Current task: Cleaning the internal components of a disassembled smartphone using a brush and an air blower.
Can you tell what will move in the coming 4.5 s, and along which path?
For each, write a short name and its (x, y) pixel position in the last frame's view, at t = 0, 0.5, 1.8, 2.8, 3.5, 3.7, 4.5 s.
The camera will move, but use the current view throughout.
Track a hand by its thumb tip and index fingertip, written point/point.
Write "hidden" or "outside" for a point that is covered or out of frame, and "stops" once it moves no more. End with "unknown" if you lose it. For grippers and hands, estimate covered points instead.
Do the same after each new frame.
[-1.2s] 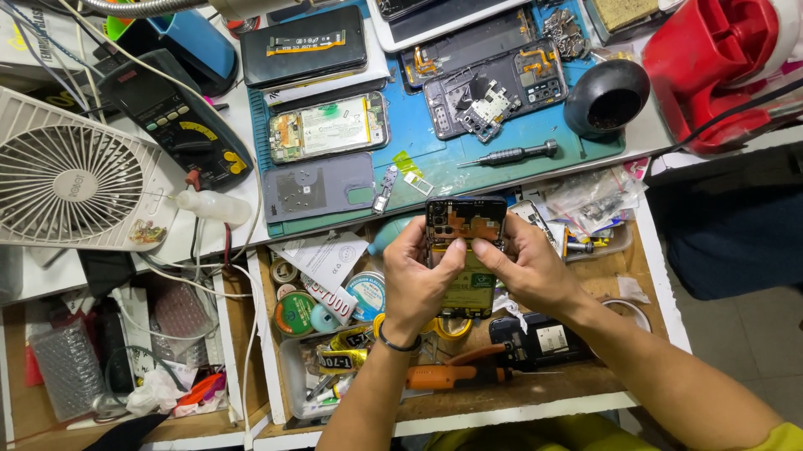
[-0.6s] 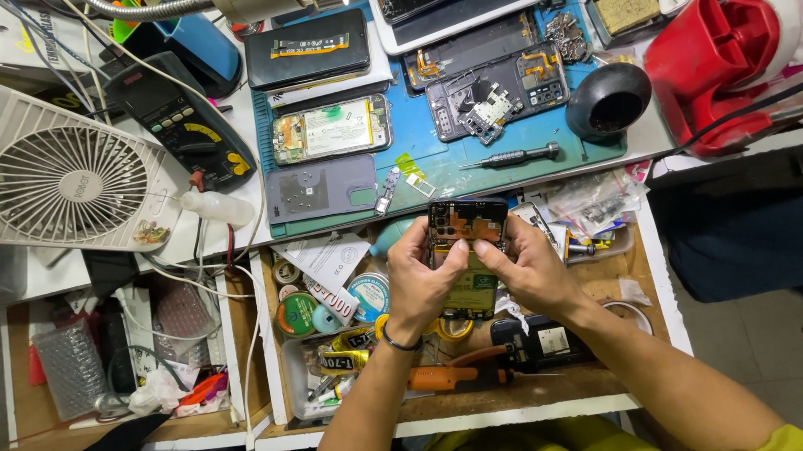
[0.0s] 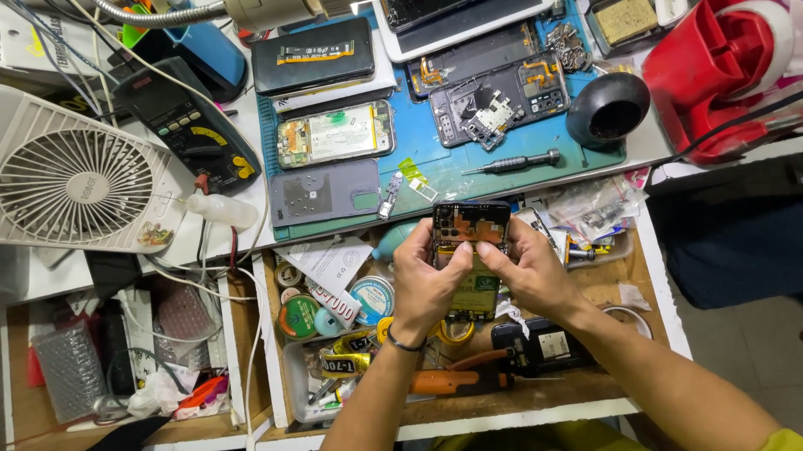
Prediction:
opened smartphone with exposed battery and copper board: (469, 261) (488, 231) (463, 247) (461, 254) stops
left hand: (467, 250)/(464, 231) (468, 245)/(468, 220) (484, 254)/(449, 196) (475, 254)/(444, 206) (467, 244)/(445, 209) (466, 244)/(446, 213) (467, 235)/(440, 236)
right hand: (482, 248)/(472, 237) (502, 213)/(494, 200) (504, 226)/(488, 243) (493, 237)/(481, 251) (494, 246)/(478, 244) (494, 247)/(478, 245) (478, 246)/(496, 264)

